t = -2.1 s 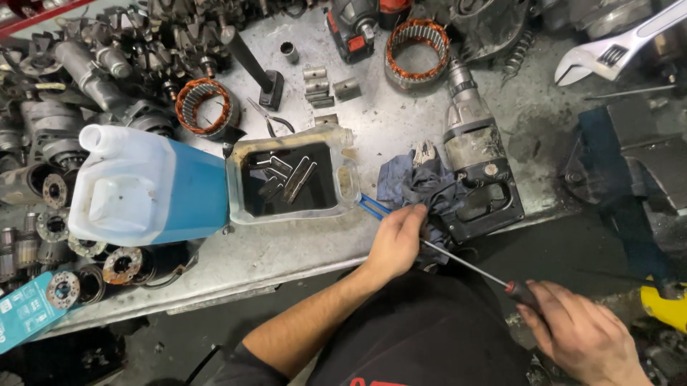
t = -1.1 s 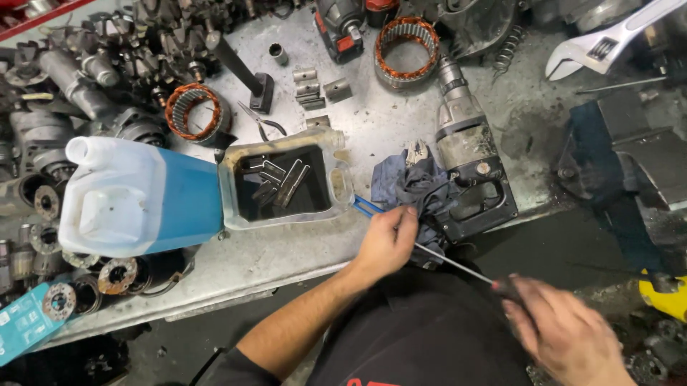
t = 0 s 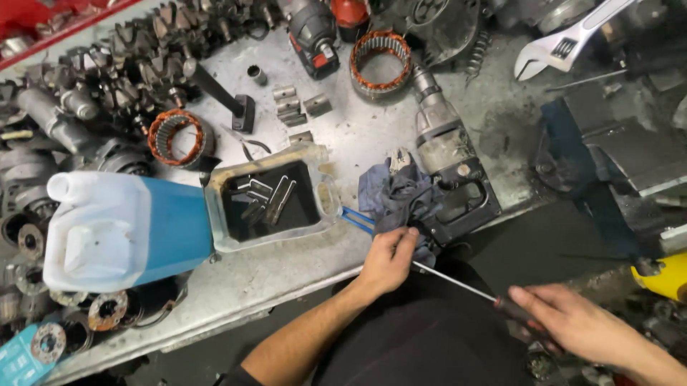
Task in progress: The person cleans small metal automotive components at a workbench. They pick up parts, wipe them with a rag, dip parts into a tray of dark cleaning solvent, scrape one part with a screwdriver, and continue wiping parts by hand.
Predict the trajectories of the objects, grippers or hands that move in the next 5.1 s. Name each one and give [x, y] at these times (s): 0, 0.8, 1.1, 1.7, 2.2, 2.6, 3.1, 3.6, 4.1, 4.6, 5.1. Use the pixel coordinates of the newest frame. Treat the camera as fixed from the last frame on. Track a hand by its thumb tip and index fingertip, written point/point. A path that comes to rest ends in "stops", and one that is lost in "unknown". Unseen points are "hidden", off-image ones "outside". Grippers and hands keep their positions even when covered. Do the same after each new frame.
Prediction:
long screwdriver with black and red handle: [492, 300] [483, 293] [491, 293] [479, 289] [483, 264] [479, 267] [484, 270] [484, 272] [482, 276] [470, 276] [469, 255]
curved metal pole shoe with hole: hidden hidden [409, 256] hidden hidden hidden hidden hidden hidden [396, 235] [387, 218]
left hand: [412, 230]/[411, 247] [399, 223]/[399, 243] [409, 233]/[415, 240] [393, 213]/[394, 234] [386, 204]/[389, 230] [393, 189]/[395, 212] [403, 190]/[400, 213] [407, 196]/[405, 219] [408, 198]/[406, 220] [409, 197]/[407, 220] [395, 206]/[391, 212]
right hand: [509, 297]/[518, 314] [503, 300]/[507, 294] [520, 281]/[500, 297] [504, 306]/[501, 297] [534, 279]/[523, 259] [505, 299]/[506, 263] [502, 301]/[507, 265] [504, 304]/[504, 271] [496, 295]/[499, 275] [486, 289]/[482, 273] [491, 268]/[496, 241]

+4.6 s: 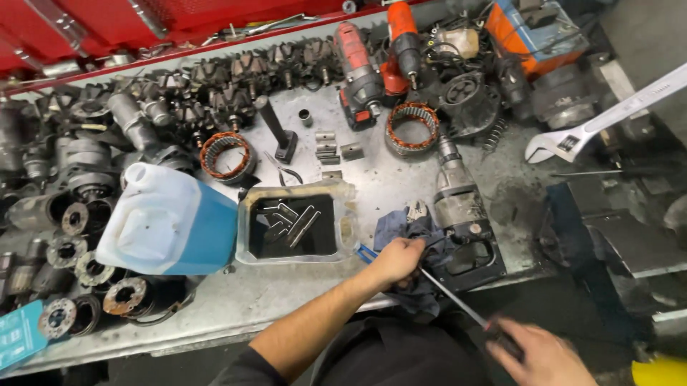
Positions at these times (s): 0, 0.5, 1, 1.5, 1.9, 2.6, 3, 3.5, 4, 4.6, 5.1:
long screwdriver with black and red handle: [480, 321] [483, 301] [522, 231] [504, 224] stops
blue-grey rag: [415, 247] [415, 247] [415, 247] [415, 247] [415, 247] [415, 247] [415, 247] [415, 247] [415, 247] [414, 256] [427, 237]
curved metal pole shoe with hole: [409, 277] [402, 259] [385, 223] [425, 233] [431, 230] [425, 226] [397, 205] [365, 142] [354, 150] stops
curved metal pole shoe with hole: [308, 219] [308, 219] [308, 219] [308, 219] [308, 219] [308, 219] [308, 219] hidden hidden [315, 207] [413, 231]
left hand: [425, 242]/[421, 263] [411, 248]/[406, 253] [391, 212]/[387, 209] [422, 229]/[428, 214] [424, 221]/[431, 210] [420, 212]/[432, 215] [388, 178]/[395, 183] [370, 160]/[369, 141] [329, 198]/[318, 192] [328, 216]/[319, 207] [414, 231]/[422, 232]
right hand: [493, 342]/[489, 325] [499, 320]/[505, 294] [526, 247]/[544, 237] [440, 231]/[440, 232] [429, 247]/[430, 237] [430, 230]/[432, 216] [407, 199]/[407, 189] [399, 203]/[401, 196] [434, 245]/[436, 232] [434, 253]/[433, 242] [437, 231]/[445, 213]

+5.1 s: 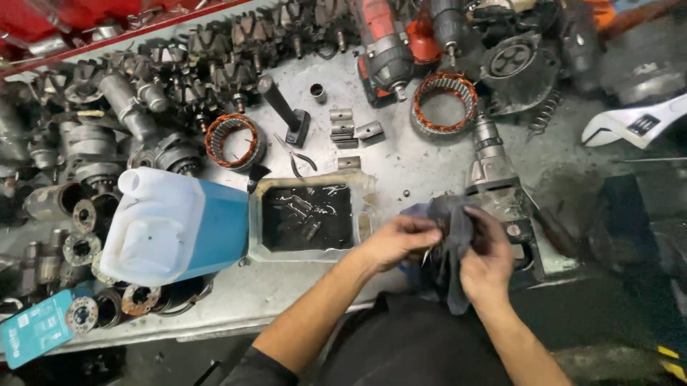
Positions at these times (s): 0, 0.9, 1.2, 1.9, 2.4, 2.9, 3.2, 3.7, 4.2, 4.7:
blue-grey rag: [451, 244] [456, 246] [452, 250] [446, 261] [445, 266] [439, 272] [443, 277] [444, 278] [443, 276] [454, 278]
left hand: [435, 234]/[444, 232] [449, 281]/[466, 277] [447, 273]/[462, 266] [449, 289]/[457, 272] [449, 294]/[459, 281] [428, 269]/[432, 274] [433, 278]/[438, 273] [435, 280]/[436, 280] [416, 266]/[411, 274] [440, 280]/[443, 264]
right hand: [463, 237]/[474, 217] [464, 262]/[466, 244] [458, 266]/[457, 247] [479, 265]/[460, 250] [475, 264]/[458, 254] [441, 290]/[443, 282] [450, 289]/[452, 278] [434, 299]/[446, 281] [466, 276]/[469, 269] [465, 298]/[475, 301]

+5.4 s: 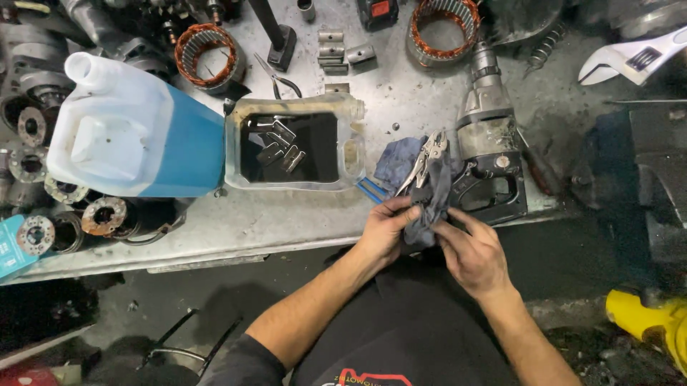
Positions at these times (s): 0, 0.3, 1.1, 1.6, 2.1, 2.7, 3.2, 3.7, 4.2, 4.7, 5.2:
blue-grey rag: [429, 204] [426, 211] [450, 227] [437, 214] [443, 207] [425, 192] [425, 192] [425, 192] [425, 192] [426, 186] [416, 198]
curved metal pole shoe with hole: hidden hidden [448, 204] [434, 203] [419, 201] [387, 212] [389, 205] [430, 196] [437, 203] [409, 207] [409, 212]
left hand: [417, 211]/[417, 203] [413, 207]/[419, 201] [425, 215]/[423, 215] [427, 207]/[430, 214] [404, 195]/[409, 199] [373, 210]/[385, 196] [377, 203]/[386, 191] [418, 197]/[424, 183] [430, 208]/[434, 180] [400, 206]/[407, 190] [404, 207]/[404, 196]
right hand: [439, 240]/[432, 222] [434, 242]/[435, 236] [476, 221]/[490, 221] [451, 237]/[448, 217] [461, 234]/[469, 229] [412, 129]/[414, 113] [415, 149]/[423, 142] [450, 208]/[457, 195] [473, 197]/[473, 191] [439, 202]/[448, 202] [419, 225]/[418, 212]

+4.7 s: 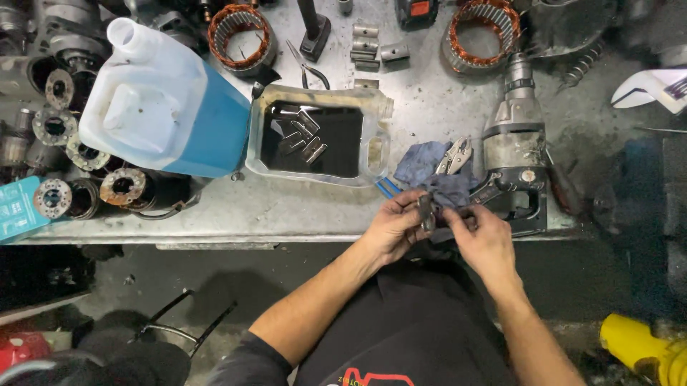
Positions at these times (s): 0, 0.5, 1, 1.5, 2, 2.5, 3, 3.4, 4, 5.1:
blue-grey rag: [445, 193] [438, 204] [442, 206] [441, 205] [438, 213] [440, 212] [441, 214] [451, 216] [448, 208] [445, 198]
curved metal pole shoe with hole: [426, 212] [424, 218] [432, 211] [429, 217] [425, 224] [427, 229] [424, 234] [431, 235] [442, 235] [431, 223]
left hand: [418, 210]/[426, 195] [420, 212]/[420, 201] [424, 209]/[425, 199] [430, 216]/[429, 205] [430, 229]/[426, 224] [432, 233]/[428, 230] [425, 224]/[419, 229] [422, 221]/[428, 224] [437, 223]/[439, 222] [424, 211]/[432, 215]
right hand: [457, 211]/[465, 212] [437, 232]/[437, 219] [454, 231]/[457, 218] [440, 233]/[448, 222] [426, 255]/[437, 237] [430, 256]/[439, 238] [453, 258]/[457, 251] [467, 231]/[466, 226] [454, 225]/[461, 222] [440, 238]/[446, 223]

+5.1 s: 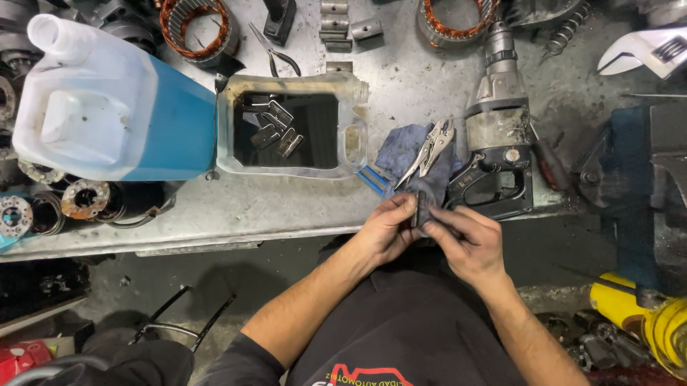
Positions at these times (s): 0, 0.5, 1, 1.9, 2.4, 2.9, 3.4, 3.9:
curved metal pole shoe with hole: [419, 210] [423, 217] [428, 223] [425, 224] [424, 217] [418, 213] [415, 215] [421, 224]
left hand: [411, 199]/[419, 201] [420, 207]/[420, 207] [431, 229]/[427, 217] [426, 229]/[422, 217] [418, 209]/[419, 207] [413, 202]/[418, 201] [410, 205]/[413, 204] [413, 208]/[417, 207]
right hand: [428, 229]/[433, 212] [436, 207]/[442, 202] [457, 208]/[462, 203] [448, 221]/[452, 215] [441, 215]/[444, 215] [431, 222]/[439, 223] [429, 208]/[436, 206] [436, 214]/[444, 211]

